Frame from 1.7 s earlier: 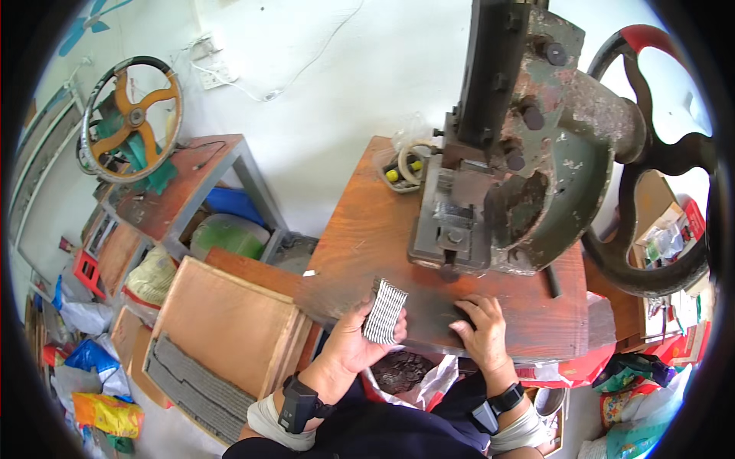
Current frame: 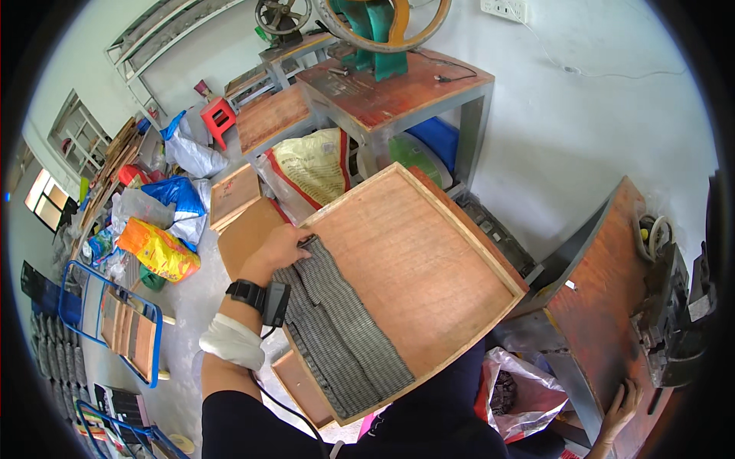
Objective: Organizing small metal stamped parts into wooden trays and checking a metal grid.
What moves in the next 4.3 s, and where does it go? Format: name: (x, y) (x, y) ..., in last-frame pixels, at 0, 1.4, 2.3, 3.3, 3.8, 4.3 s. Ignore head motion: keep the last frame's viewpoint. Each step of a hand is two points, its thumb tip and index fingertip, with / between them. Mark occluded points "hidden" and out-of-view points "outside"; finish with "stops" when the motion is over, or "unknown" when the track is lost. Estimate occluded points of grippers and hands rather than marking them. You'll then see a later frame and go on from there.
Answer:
stack of stamped metal strips: (308, 246) (357, 225) (667, 312) stops
left hand: (308, 256)/(312, 236) (356, 234)/(354, 207) (670, 305)/(663, 286) (659, 296)/(670, 283) stops
right hand: (625, 390)/(628, 383) (623, 392)/(627, 385) (610, 389)/(619, 383) (664, 317)/(680, 309) stops

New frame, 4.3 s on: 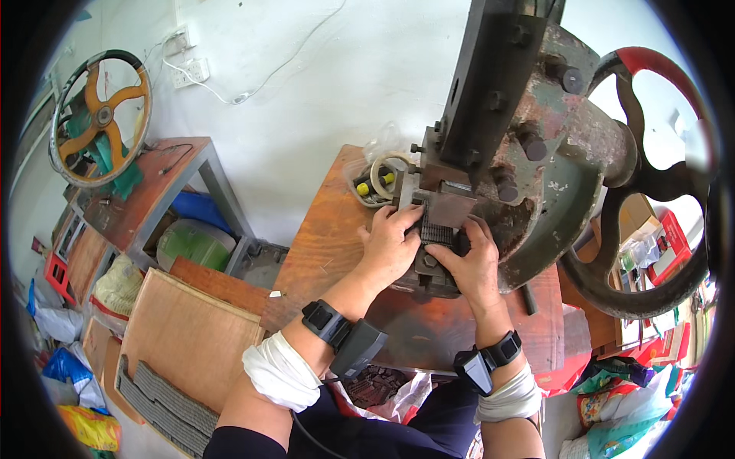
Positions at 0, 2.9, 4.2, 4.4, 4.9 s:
stack of stamped metal strips: (438, 232) (360, 293) (376, 310) (379, 310) (331, 330)
black and red press handwheel: (639, 174) (655, 171) (636, 172) stops
left hand: (417, 232)/(423, 212) (364, 311)/(353, 289) (369, 328)/(367, 300) (376, 331)/(368, 301) (307, 303)/(342, 316)
right hand: (431, 250)/(457, 219) (649, 347)/(665, 318) (483, 339)/(487, 331) stops

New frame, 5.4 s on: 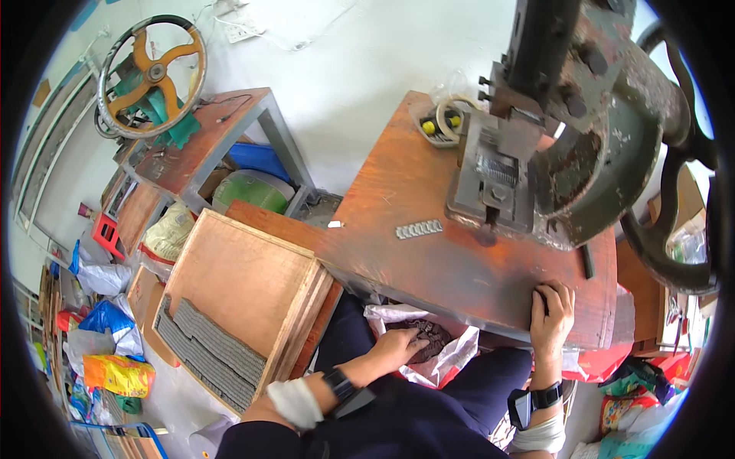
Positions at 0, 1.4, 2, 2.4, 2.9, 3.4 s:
single wavy metal strip: (418, 229) (373, 238) (182, 309) hidden hidden hidden
stack of stamped metal strips: hidden hidden (193, 312) (191, 310) (230, 252) (503, 177)
left hand: (425, 341)/(416, 335) (372, 245)/(371, 237) (190, 316)/(189, 305) (193, 321)/(188, 301) (234, 255)/(235, 244) (500, 165)/(476, 157)
right hand: (541, 294)/(544, 289) (548, 288)/(549, 282) (546, 281)/(551, 278) (547, 279)/(554, 276) (540, 290)/(542, 285) (535, 296)/(539, 291)

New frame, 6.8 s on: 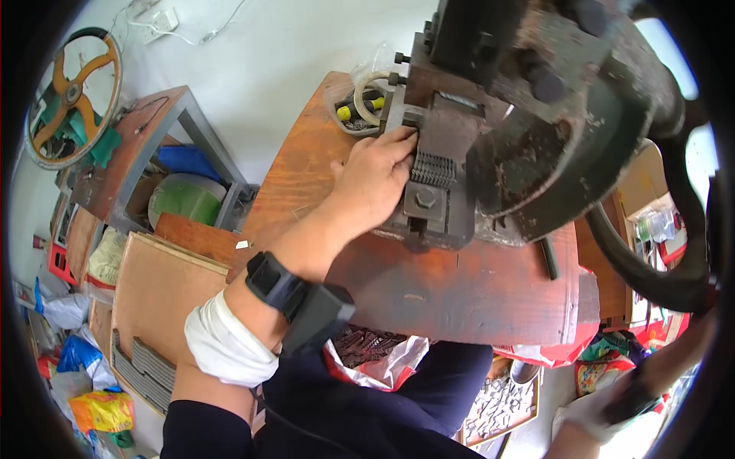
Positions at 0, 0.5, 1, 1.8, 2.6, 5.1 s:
stack of stamped metal strips: (433, 170) (427, 140) (307, 241) (363, 267) (343, 346) hidden
black and red press handwheel: hidden hidden (667, 126) (689, 144) stops
left hand: (410, 160)/(425, 143) (448, 161)/(427, 144) (319, 261)/(299, 234) (364, 287)/(347, 233) (332, 322)/(366, 332) (448, 165)/(422, 150)

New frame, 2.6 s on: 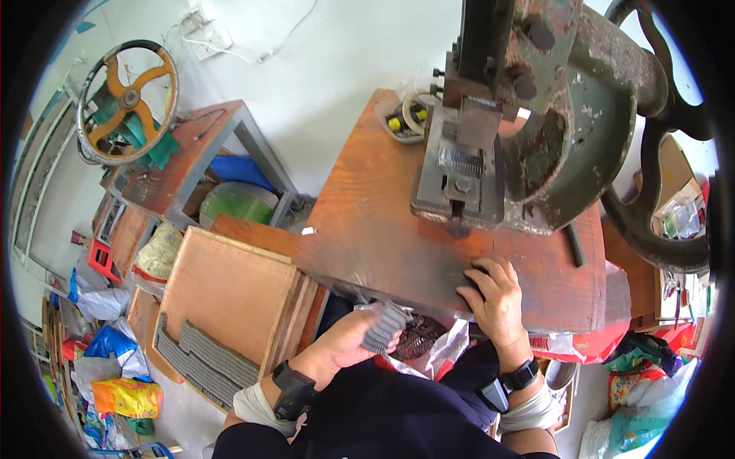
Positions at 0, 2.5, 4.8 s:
left hand: (375, 303)/(405, 314) (466, 166)/(445, 156) (443, 170)/(447, 157)

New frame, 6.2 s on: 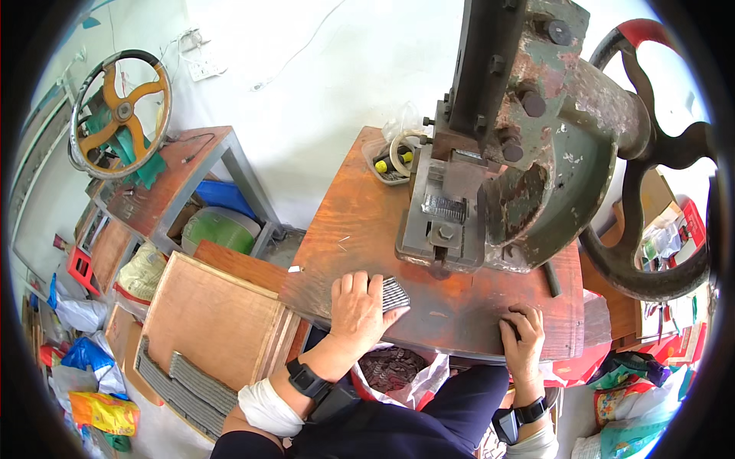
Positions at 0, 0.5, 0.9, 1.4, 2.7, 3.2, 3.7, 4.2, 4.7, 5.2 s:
stack of stamped metal strips: (392, 295) (358, 326) hidden hidden hidden hidden hidden hidden hidden hidden
stack of stamped metal strips: hidden hidden hidden (179, 362) (229, 296) (451, 211) (443, 207) (454, 209) (461, 204) hidden
left hand: (399, 307)/(379, 281) (335, 303)/(376, 318) (342, 373)/(340, 364) (184, 362)/(174, 356) (228, 307)/(226, 295) (451, 206)/(433, 196) (425, 196)/(436, 182) (431, 204)/(437, 189) (439, 206)/(441, 187) (466, 200)/(461, 188)
right hand: (507, 326)/(510, 318) (509, 322)/(512, 317) (511, 320)/(510, 315) (524, 312)/(525, 306) (504, 318)/(505, 314) (502, 322)/(505, 318) (483, 278)/(496, 265) (448, 226)/(480, 191) (480, 226)/(489, 201) (483, 249)/(498, 227)

